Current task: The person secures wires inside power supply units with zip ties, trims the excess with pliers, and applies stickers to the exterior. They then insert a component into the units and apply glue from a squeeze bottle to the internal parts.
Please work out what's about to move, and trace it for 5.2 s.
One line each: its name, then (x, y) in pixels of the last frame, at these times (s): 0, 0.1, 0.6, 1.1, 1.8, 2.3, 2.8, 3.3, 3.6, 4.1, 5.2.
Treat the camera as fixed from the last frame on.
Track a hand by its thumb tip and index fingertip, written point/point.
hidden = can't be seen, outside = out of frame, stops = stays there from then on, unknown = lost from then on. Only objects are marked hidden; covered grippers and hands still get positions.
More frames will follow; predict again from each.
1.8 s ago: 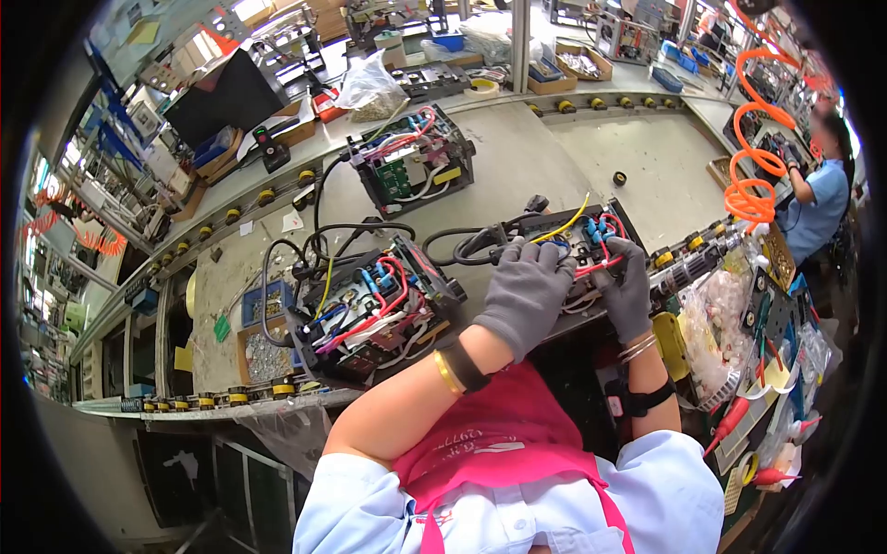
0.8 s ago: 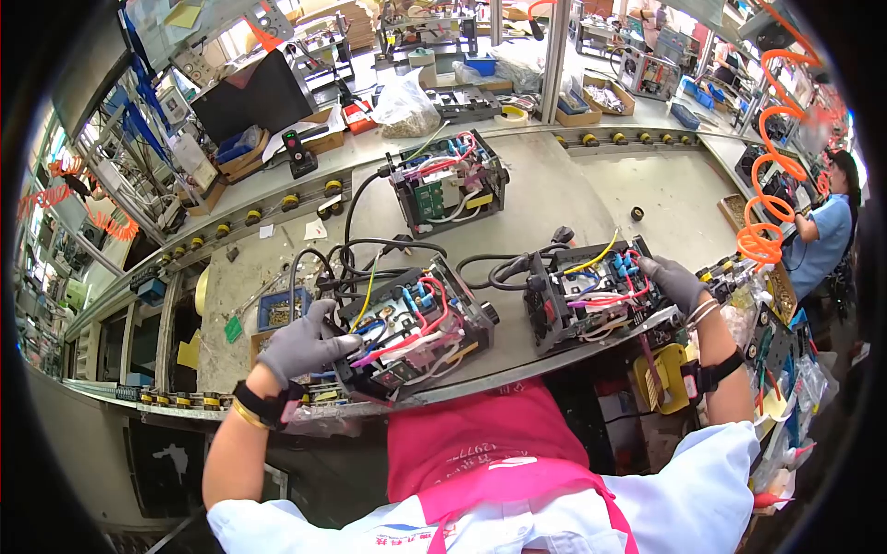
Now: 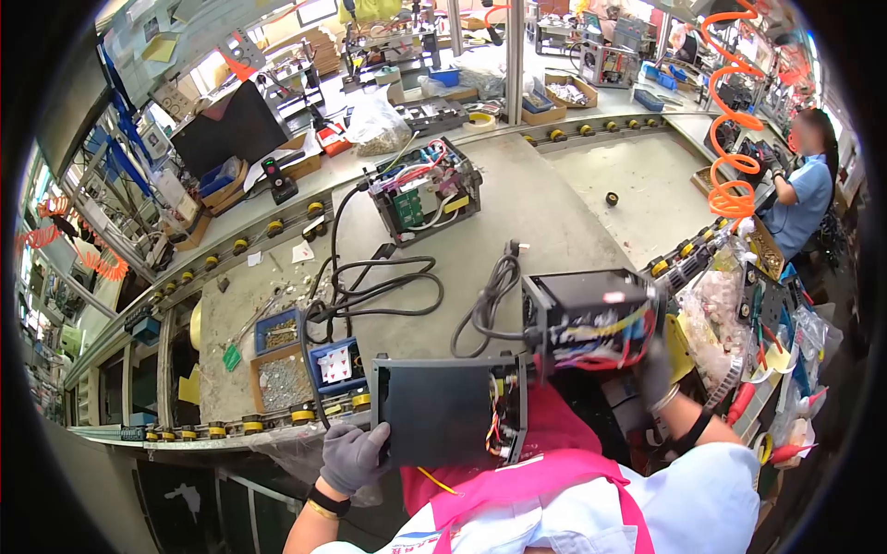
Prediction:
black power supply unit with red-and-white sticker: (592, 319) (592, 325) (474, 267) (454, 244) stops
black power supply unit: (449, 410) (439, 414) (444, 421) (497, 336) (494, 321) stops
black power supply unit: (424, 190) (424, 190) (424, 190) (424, 190) (419, 185) (417, 170) (410, 175) (411, 176) (407, 181) stops
left hand: (393, 452)/(386, 425) (389, 453)/(378, 423) (381, 448)/(386, 424) (465, 418)/(440, 358) (364, 168)/(361, 189) (384, 173)/(378, 155) (382, 215)/(378, 194) (379, 214)/(376, 202) (373, 222)/(371, 210) (362, 238)/(363, 197) (441, 339)/(433, 311)
right hand: (650, 330)/(637, 314) (628, 355)/(630, 332) (526, 306)/(541, 252) (552, 255)/(539, 233) (452, 153)/(463, 174) (460, 179)/(455, 154) (457, 200)/(450, 152) (450, 192)/(438, 165) (448, 201)/(443, 182) (434, 186)/(433, 157) (470, 184)/(458, 159)

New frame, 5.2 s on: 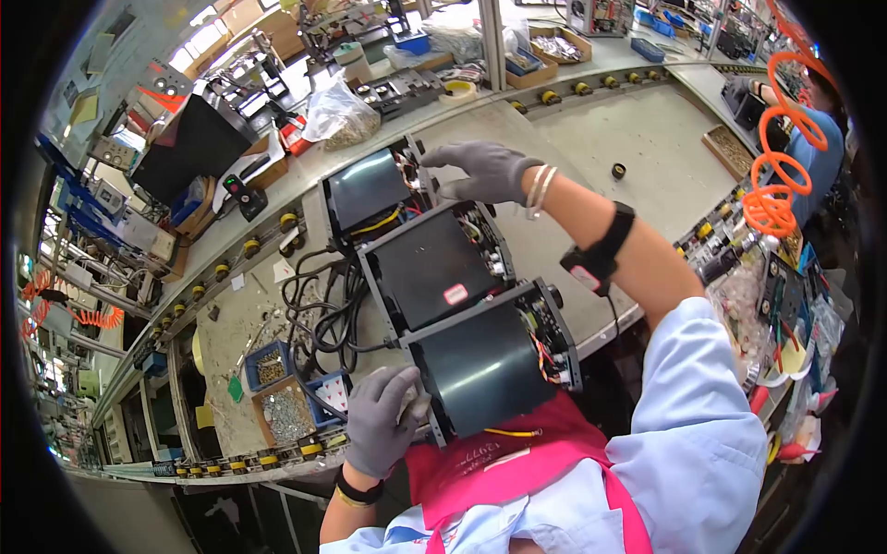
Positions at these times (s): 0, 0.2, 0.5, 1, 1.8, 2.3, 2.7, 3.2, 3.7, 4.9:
red glue squeeze bottle: (758, 399) (758, 399) (758, 399) (758, 399) (758, 399) (758, 399) (751, 414) (750, 414) (740, 230) (404, 112)
left hand: (427, 401)/(413, 373) (457, 407)/(436, 379) (516, 420)/(501, 382) (537, 411)/(552, 379) (565, 409)/(558, 377) (572, 431)/(577, 359) (547, 424)/(561, 369) (547, 421)/(560, 370) (452, 374)/(466, 318) (414, 197)/(409, 171)
right hand: (445, 197)/(427, 164) (527, 268)/(507, 226) (545, 357)/(552, 283) (551, 353)/(551, 284) (558, 386)/(555, 366) (571, 393)/(557, 350) (777, 386)/(782, 380) (762, 397)/(773, 394) (759, 223)/(767, 161) (393, 122)/(398, 91)

